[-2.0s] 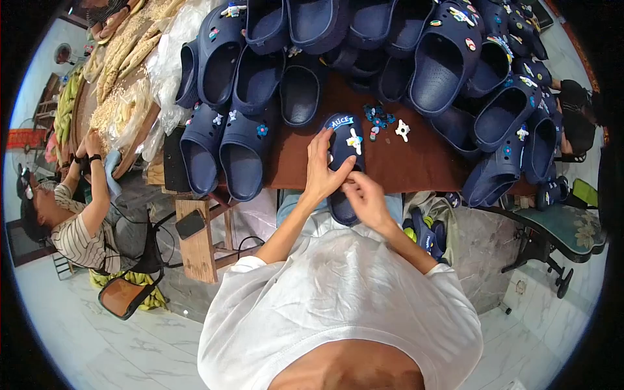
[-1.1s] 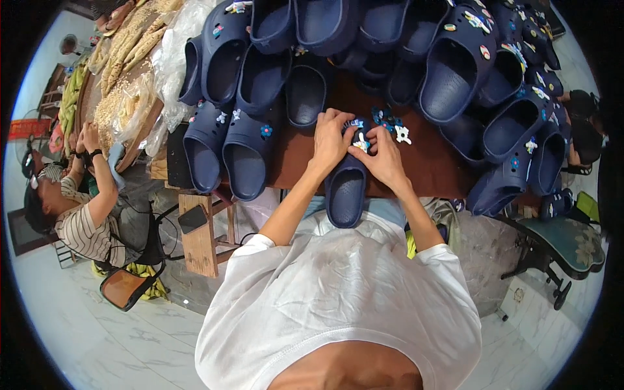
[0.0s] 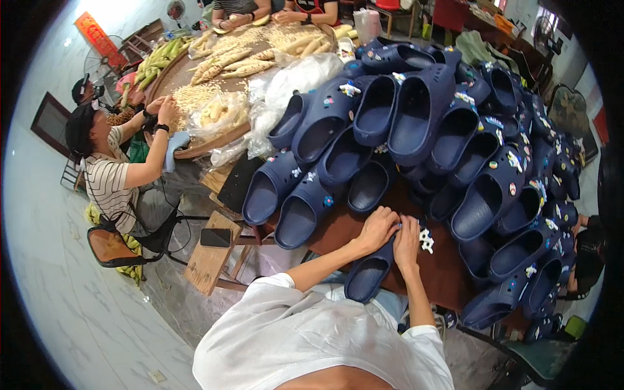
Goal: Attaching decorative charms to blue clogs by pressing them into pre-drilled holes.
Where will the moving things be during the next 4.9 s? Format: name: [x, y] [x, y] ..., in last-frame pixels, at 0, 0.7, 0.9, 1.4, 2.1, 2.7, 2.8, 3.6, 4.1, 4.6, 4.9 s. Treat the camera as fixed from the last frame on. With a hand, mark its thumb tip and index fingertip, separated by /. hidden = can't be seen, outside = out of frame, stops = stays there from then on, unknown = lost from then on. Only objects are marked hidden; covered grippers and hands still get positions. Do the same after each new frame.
blue Alice banner charm: [399, 225] [408, 226] [424, 230] [431, 247] stops
small yellow charm: hidden hidden hidden [375, 236] [373, 235] [372, 234] [372, 235] [404, 235] [421, 235] stops
left hand: [395, 226]/[395, 221] [404, 226]/[401, 221] [425, 232]/[424, 227] [384, 215]/[389, 209] [374, 246]/[375, 230] [377, 251]/[369, 234] [378, 252]/[368, 233] [380, 258]/[369, 236] [373, 253]/[365, 238] [370, 249]/[365, 242] [366, 245]/[368, 238]
right hand: [401, 229]/[402, 215] [388, 262]/[399, 247] [374, 270]/[391, 251] [376, 282]/[394, 263] [378, 265]/[392, 247] [373, 237]/[372, 230] [371, 238]/[372, 231] [394, 232]/[402, 231] [402, 249]/[411, 245] [382, 267]/[386, 255] [380, 267]/[385, 255]

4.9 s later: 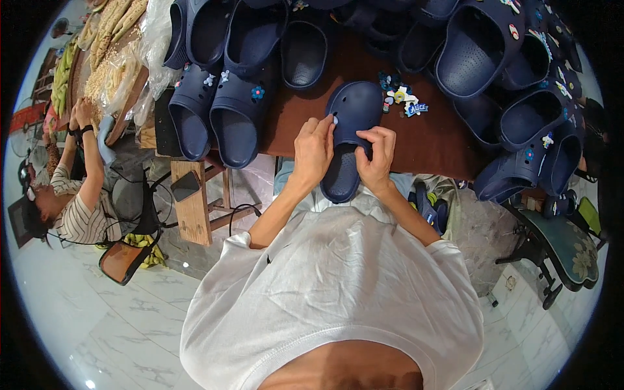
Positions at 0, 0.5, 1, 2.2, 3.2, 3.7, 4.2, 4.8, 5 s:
small lavender charm: [334, 120] [334, 121] [333, 125] [405, 84] hidden hidden hidden hidden hidden
small cream and orange charm: [332, 130] [331, 130] [333, 133] [335, 132] [330, 139] [317, 112] [401, 81] hidden hidden
left hand: [331, 127]/[331, 117] [335, 136]/[327, 121] [334, 149]/[331, 128] [343, 150]/[335, 128] [344, 150]/[334, 137] [324, 113]/[321, 110] [400, 82]/[397, 77] [349, 150]/[343, 119] [327, 136]/[342, 112]
right hand: [359, 147]/[359, 132] [367, 125]/[365, 114] [342, 127]/[330, 125] [406, 87]/[409, 80] [344, 150]/[354, 126] [351, 149]/[359, 126] [363, 159]/[373, 141] [384, 148]/[391, 134] [429, 147]/[433, 138]

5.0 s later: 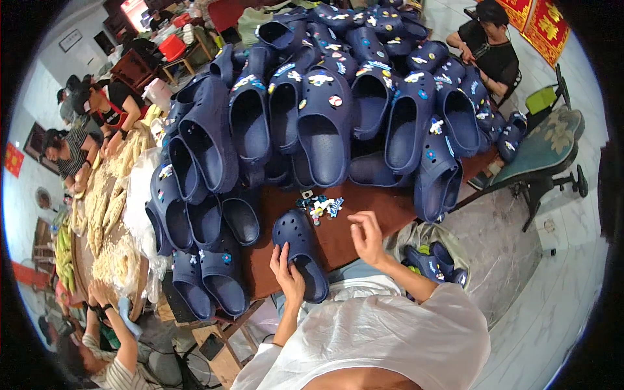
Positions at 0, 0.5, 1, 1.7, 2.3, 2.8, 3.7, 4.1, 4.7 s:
navy clog with Alice banner and assorted charms: [299, 254] [290, 257] [291, 256] [289, 258] [289, 258] [283, 265] [306, 248] [331, 231] [355, 109]
navy clog with blue flower charms: [409, 123] [409, 123] [409, 123] [413, 126] [424, 149] [342, 239] [280, 249] [285, 249] [288, 250]
left hand: [289, 265]/[287, 244] [281, 264]/[277, 244] [280, 264]/[276, 245] [282, 268]/[278, 245] [283, 269]/[279, 242] [276, 278]/[273, 253] [303, 270]/[305, 241] [328, 248]/[330, 220] [308, 264]/[309, 250]
right hand: [354, 226]/[352, 218] [396, 167]/[397, 152] [441, 123]/[450, 109] [420, 113]/[430, 96] [443, 154]/[458, 130] [377, 248]/[367, 220] [338, 268]/[344, 228] [356, 273]/[364, 241] [382, 133]/[384, 120]

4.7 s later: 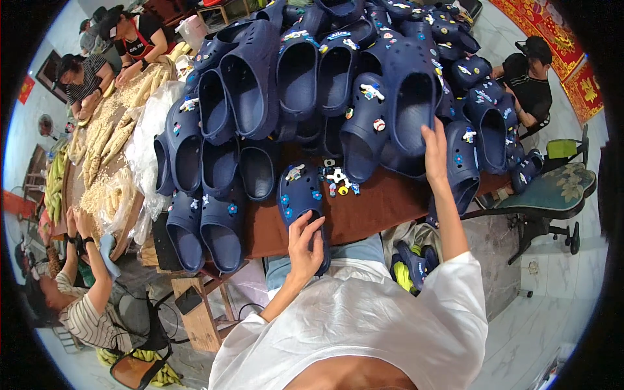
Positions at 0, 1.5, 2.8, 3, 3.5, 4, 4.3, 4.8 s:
navy clog with Alice banner and assorted charms: [410, 93] [398, 75] stops
white and blue puppy charm: [295, 173] [295, 173] [302, 176] [304, 176] [330, 166] stops
blue flower charm: [317, 195] [319, 194] hidden hidden [352, 189] hidden hidden hidden
left hand: [317, 233]/[323, 219] [306, 211]/[310, 202] [306, 179]/[301, 174] [307, 178]/[303, 174] [329, 170]/[328, 157] [291, 219]/[284, 209] [294, 222]/[290, 216] [295, 222]/[289, 222]
right hand: [424, 124]/[425, 113] [319, 196]/[325, 192] [318, 205]/[315, 197] [320, 205]/[316, 197] [354, 196]/[354, 186] [318, 189]/[313, 186] [291, 210]/[286, 205] [290, 219]/[290, 215]

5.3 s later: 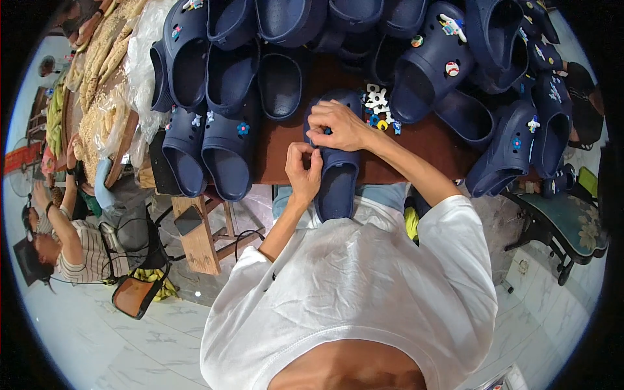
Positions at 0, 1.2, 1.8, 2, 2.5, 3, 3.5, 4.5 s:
navy clog with blue flower charms: [335, 156] [335, 153] [328, 154] [331, 157] [338, 153] [324, 146] [332, 147] [529, 107]
navy clog with Alice banner across the toe: [553, 125] [553, 125] [553, 125] [553, 125] [553, 125] [547, 127] [550, 127] [551, 147]
blue flower charm: [312, 150] [306, 149] [381, 102] hidden hidden hidden hidden hidden
left hand: [318, 151]/[310, 152] [311, 143]/[307, 158] [384, 108]/[375, 101] [383, 111]/[379, 97] [332, 166]/[317, 141] [313, 178]/[298, 161] [303, 184]/[297, 163] [516, 108]/[511, 101]
right hand: [312, 140]/[323, 134] [344, 169]/[357, 144] [336, 165]/[353, 138] [334, 168]/[352, 140] [404, 160]/[405, 155] [542, 159]/[545, 170] [540, 166]/[539, 165] [526, 187]/[528, 185]

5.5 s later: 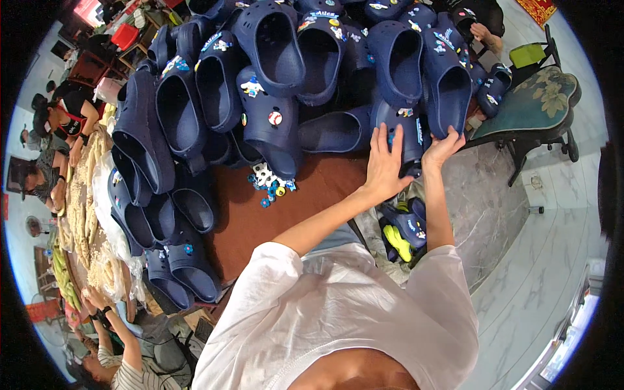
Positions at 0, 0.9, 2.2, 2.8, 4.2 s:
navy clog with Alice banner across the toe: [447, 83] [446, 77] [301, 206] [291, 212] [282, 221]
navy clog with side Alice banner and flower: [400, 136] [327, 222] [248, 243] [240, 247] [240, 247]
white long-eared puppy charm with yellow accent: hidden hidden [234, 232] [234, 232] [284, 216]
left hand: [408, 173]/[394, 123] [313, 229]/[332, 205] [247, 254]/[234, 229] [259, 254]/[245, 232] [269, 204]/[263, 192]
right hand: [452, 127]/[457, 126] [449, 122]/[456, 121] [350, 243]/[354, 222] [322, 246]/[327, 227] [317, 189]/[316, 184]

